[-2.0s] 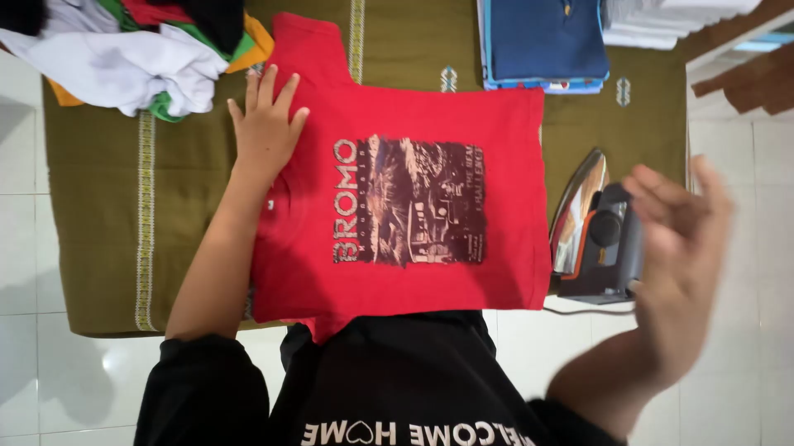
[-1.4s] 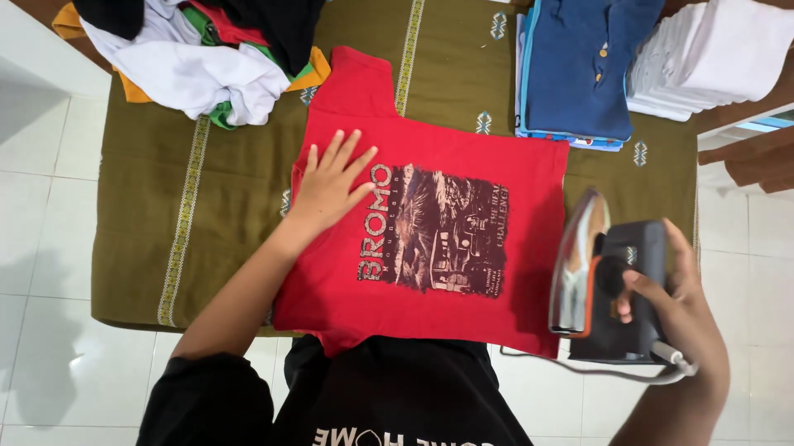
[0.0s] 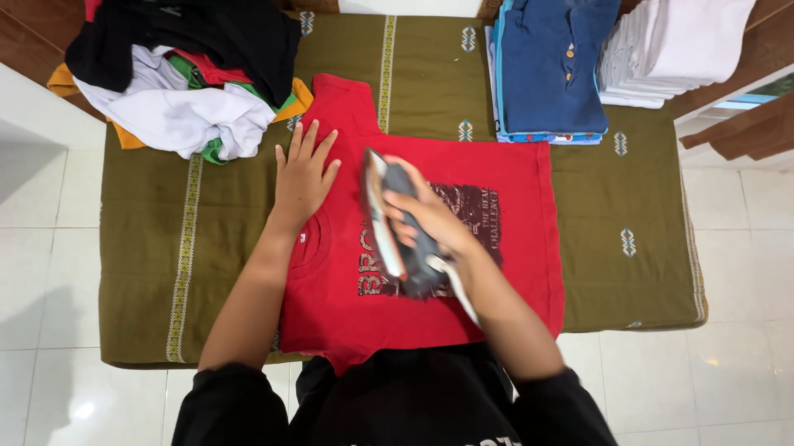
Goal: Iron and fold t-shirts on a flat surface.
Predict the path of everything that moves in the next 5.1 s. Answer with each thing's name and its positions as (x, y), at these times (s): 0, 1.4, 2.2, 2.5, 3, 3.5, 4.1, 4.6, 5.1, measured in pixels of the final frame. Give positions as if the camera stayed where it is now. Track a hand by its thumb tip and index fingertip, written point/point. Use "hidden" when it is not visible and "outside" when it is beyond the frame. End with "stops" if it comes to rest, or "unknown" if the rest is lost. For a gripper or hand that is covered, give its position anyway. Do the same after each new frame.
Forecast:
gray and chrome clothes iron: (402, 228) (402, 313) (464, 295) (438, 264) (490, 254) (355, 274) (399, 247) (386, 209) (367, 173)
left hand: (336, 161)/(332, 130) (366, 256)/(364, 222) (398, 270)/(390, 238) (412, 274)/(404, 237) (370, 275)/(357, 237) (298, 266)/(303, 249) (374, 269)/(358, 234) stops
right hand: (387, 197)/(384, 160) (387, 318)/(377, 269) (460, 297)/(457, 250) (428, 254)/(422, 212) (499, 225)/(507, 191) (342, 255)/(359, 214) (385, 231)/(383, 189) (366, 206)/(348, 173) (341, 157)/(335, 123)

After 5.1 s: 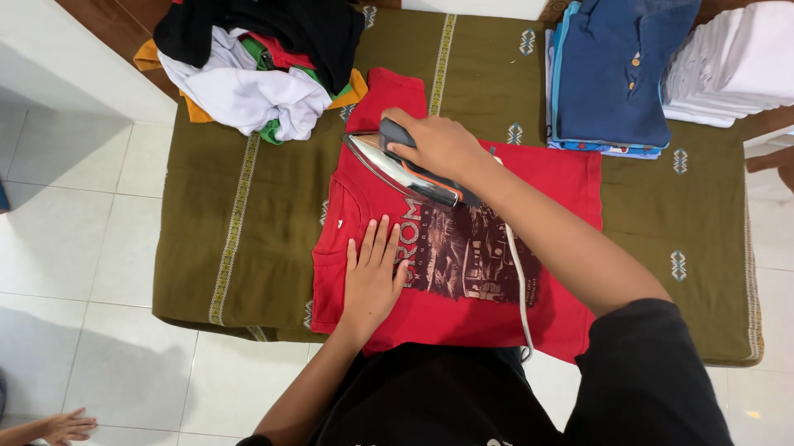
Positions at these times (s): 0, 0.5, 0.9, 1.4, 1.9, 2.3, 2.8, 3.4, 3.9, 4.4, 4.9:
gray and chrome clothes iron: (412, 166) (407, 171) (410, 162) (410, 169) (410, 166) (436, 194) (584, 230) (422, 280) (557, 309) (496, 307) (487, 243)
left hand: (405, 262)/(395, 226) (404, 263)/(394, 225) (402, 262)/(392, 225) (401, 263)/(392, 226) (401, 264)/(391, 227) (396, 198)/(379, 165) (390, 163)/(377, 126) (388, 221)/(381, 195) (426, 265)/(426, 228) (396, 253)/(404, 227) (428, 256)/(427, 221)
right hand: (389, 147)/(387, 114) (389, 168)/(376, 137) (387, 152)/(383, 121) (387, 152)/(383, 119) (386, 154)/(382, 121) (419, 171)/(424, 137) (584, 195)/(602, 182) (407, 275)/(396, 234) (562, 291)/(571, 258) (487, 307)/(488, 255) (477, 219)/(478, 184)

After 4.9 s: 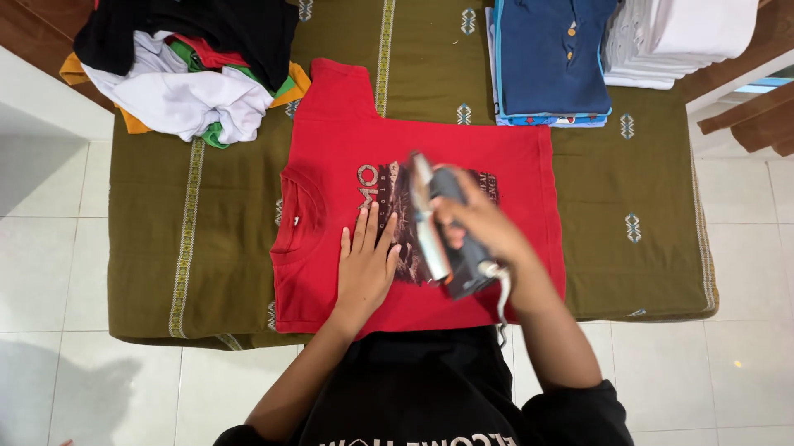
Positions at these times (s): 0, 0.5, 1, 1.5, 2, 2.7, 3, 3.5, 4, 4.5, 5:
gray and chrome clothes iron: (449, 229) (561, 264) (394, 282) (348, 301) (473, 288) (401, 277) (420, 238) (534, 212) (382, 245) (333, 253) (347, 292)
left hand: (396, 248)/(391, 213) (398, 253)/(391, 218) (338, 251)/(330, 220) (315, 239)/(327, 217) (381, 262)/(378, 228) (371, 240)/(376, 213) (399, 246)/(380, 209) (414, 253)/(398, 217) (340, 251)/(328, 219) (306, 243)/(301, 213) (300, 226)/(318, 204)
right hand: (435, 206)/(435, 171) (578, 231)/(583, 202) (378, 275)/(380, 232) (324, 290)/(329, 249) (472, 270)/(481, 235) (382, 274)/(375, 232) (403, 224)/(399, 188) (546, 177)/(548, 162) (362, 232)/(360, 196) (305, 238)/(309, 202) (321, 286)/(320, 245)

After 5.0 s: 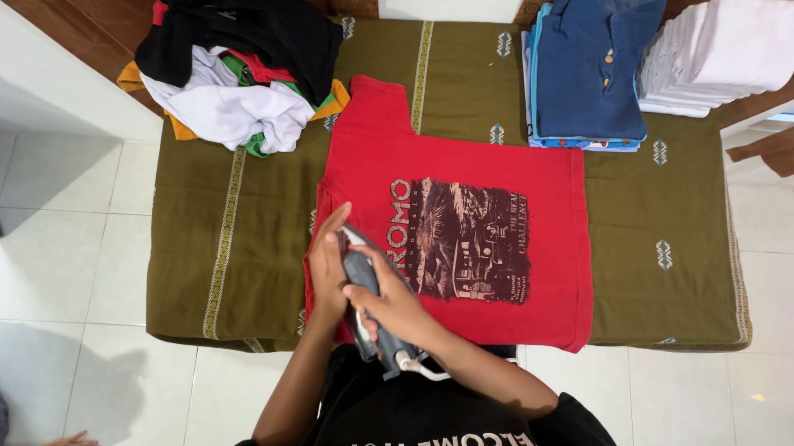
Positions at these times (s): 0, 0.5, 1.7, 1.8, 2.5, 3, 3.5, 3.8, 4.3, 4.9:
gray and chrome clothes iron: (372, 301) (503, 293) (555, 235) (565, 232) (372, 202) (376, 210) (463, 210) (529, 208) (430, 233) (579, 257)
left hand: (330, 232)/(347, 211) (405, 262)/(404, 226) (422, 256)/(417, 221) (423, 255)/(418, 221) (361, 245)/(338, 210) (328, 184)/(323, 159) (396, 178)/(391, 145) (395, 176)/(382, 142) (396, 164)/(398, 140) (417, 201)/(416, 166)
right hand: (348, 293)/(348, 253) (503, 271)/(508, 238) (566, 198)/(571, 191) (583, 195)/(588, 187) (349, 174)/(341, 150) (348, 181)/(343, 154) (453, 175)/(452, 153) (541, 164)/(546, 157) (409, 199)/(407, 170) (594, 220)/(592, 202)

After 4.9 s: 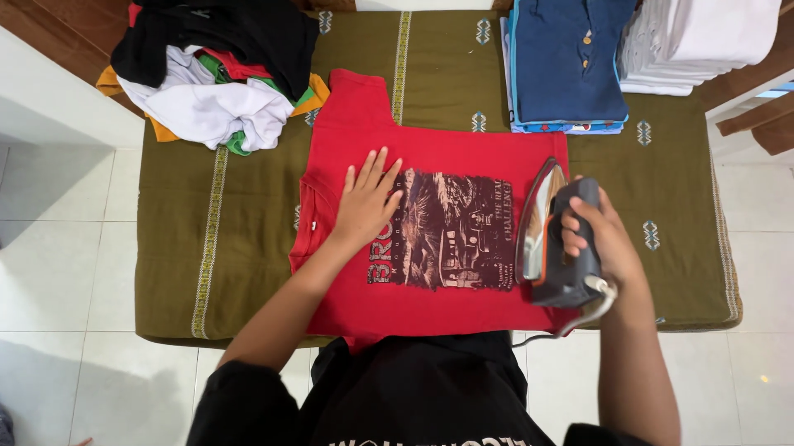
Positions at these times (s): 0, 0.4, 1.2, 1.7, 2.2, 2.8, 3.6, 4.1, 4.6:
gray and chrome clothes iron: (561, 240) (470, 286) (526, 285) (532, 279) (408, 232) (400, 237) (397, 286) (478, 267) (599, 266)
left hand: (398, 193)/(395, 158) (363, 206)/(359, 173) (401, 251)/(393, 215) (384, 248)/(376, 213) (352, 239)/(346, 209) (351, 240)/(346, 208) (362, 232)/(351, 198) (414, 251)/(408, 215) (418, 257)/(412, 219)
right hand: (573, 202)/(571, 185) (463, 272)/(456, 232) (528, 262)/(533, 231) (541, 254)/(540, 223) (391, 205)/(394, 182) (385, 214)/(386, 189) (378, 277)/(379, 238) (470, 249)/(472, 215) (621, 234)/(618, 210)

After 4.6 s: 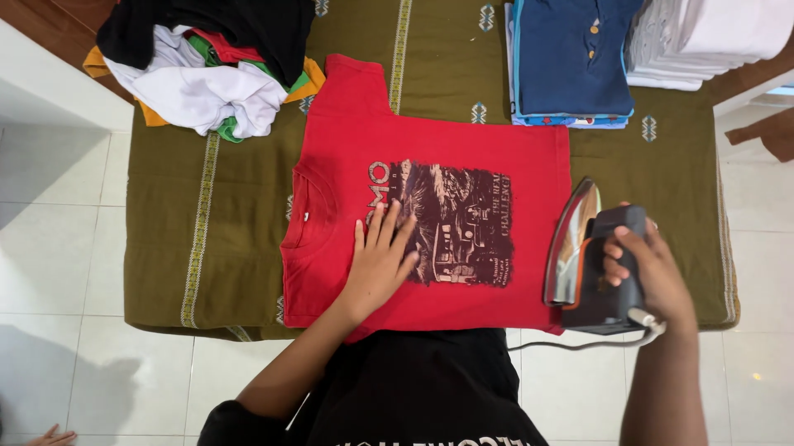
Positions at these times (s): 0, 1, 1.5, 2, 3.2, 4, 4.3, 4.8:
red printed t-shirt: (428, 223) (433, 213) (419, 181) (420, 314) (429, 223) stops
gray and chrome clothes iron: (595, 265) (626, 264) (626, 264) (626, 264) (626, 264) (626, 264) (626, 264) (649, 277)
left hand: (414, 252)/(409, 214) (391, 286)/(408, 262) (231, 189)/(222, 178) (106, 156)/(59, 117) (370, 323)/(368, 288) (370, 300)/(365, 289) (361, 217)/(355, 182) (307, 231)/(288, 203)
right hand: (620, 233)/(618, 208) (591, 279)/(586, 263) (750, 210)/(765, 196) outside (539, 250)/(568, 244) (612, 279)/(633, 272) (650, 265)/(701, 243) (670, 268)/(707, 229)

